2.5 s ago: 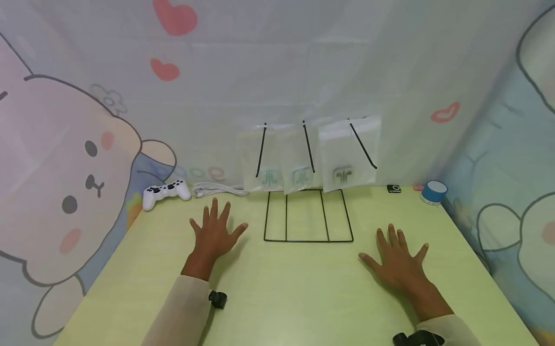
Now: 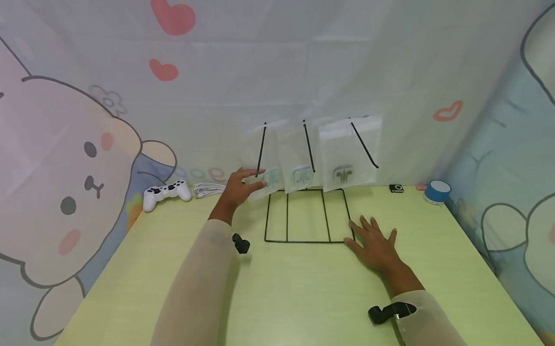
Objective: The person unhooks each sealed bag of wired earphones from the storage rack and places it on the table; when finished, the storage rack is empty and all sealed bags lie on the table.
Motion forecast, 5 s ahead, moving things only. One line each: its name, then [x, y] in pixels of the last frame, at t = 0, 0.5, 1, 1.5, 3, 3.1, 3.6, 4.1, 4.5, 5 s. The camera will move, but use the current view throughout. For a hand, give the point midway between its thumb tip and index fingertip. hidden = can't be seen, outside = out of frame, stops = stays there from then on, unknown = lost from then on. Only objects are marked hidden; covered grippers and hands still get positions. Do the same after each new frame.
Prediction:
sealed bag with teal earphones: [261, 162] [260, 163] [256, 166] [252, 171] [247, 193] [247, 194] [248, 199] [251, 202] [252, 204] [250, 209]
left hand: [265, 177] [262, 177] [256, 178] [251, 180] [244, 199] [243, 200] [239, 207] [241, 210] [241, 215] [239, 221]

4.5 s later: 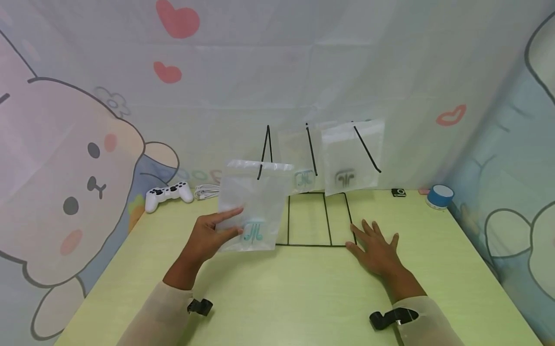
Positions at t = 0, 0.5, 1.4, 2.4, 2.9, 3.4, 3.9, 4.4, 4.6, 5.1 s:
sealed bag with teal earphones: hidden hidden hidden [241, 216] [238, 216] [239, 217] [238, 219] [235, 224] [237, 224] [239, 229]
left hand: [243, 217] [241, 223] [238, 230] [232, 219] [231, 215] [232, 217] [231, 220] [231, 225] [231, 226] [231, 230]

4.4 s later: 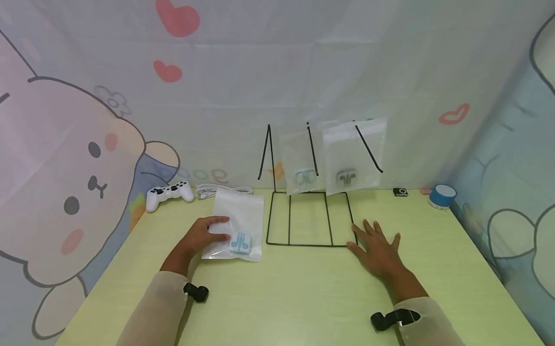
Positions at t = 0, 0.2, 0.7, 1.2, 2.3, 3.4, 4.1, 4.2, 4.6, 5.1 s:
left hand: [232, 224] [232, 225] [232, 229] [233, 224] [268, 203] [290, 181] [299, 174] [300, 174] [302, 175] [292, 173]

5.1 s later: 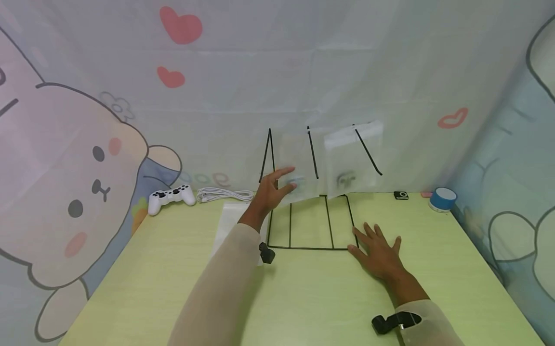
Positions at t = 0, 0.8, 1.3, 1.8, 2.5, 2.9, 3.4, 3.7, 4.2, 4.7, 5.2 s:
sealed bag with light blue earphones: [301, 165] [294, 170] [294, 175] [293, 180] [294, 190] [293, 195] [301, 204] [303, 208] [306, 213] [306, 217] [301, 220]
left hand: [293, 176] [286, 175] [285, 178] [282, 183] [281, 191] [279, 196] [283, 209] [289, 214] [292, 220] [293, 225] [292, 227]

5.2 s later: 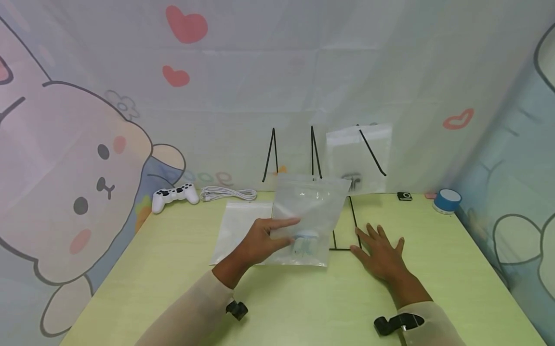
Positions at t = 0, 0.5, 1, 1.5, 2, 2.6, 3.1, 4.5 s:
sealed bag with light blue earphones: [304, 220] [298, 222] [288, 220] [271, 221] [250, 222] [223, 222] [207, 224] [197, 229]
left hand: [295, 227] [291, 226] [280, 222] [265, 220] [246, 218] [221, 218] [206, 218] [197, 224]

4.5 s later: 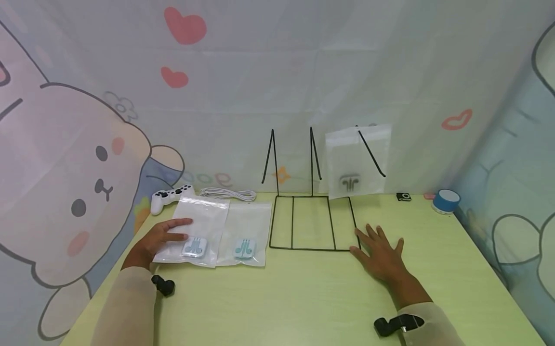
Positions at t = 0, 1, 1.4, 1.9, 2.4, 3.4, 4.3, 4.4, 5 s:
left hand: [196, 226] [191, 229] [192, 227] [213, 215] [240, 215] [288, 226] [299, 229] stops

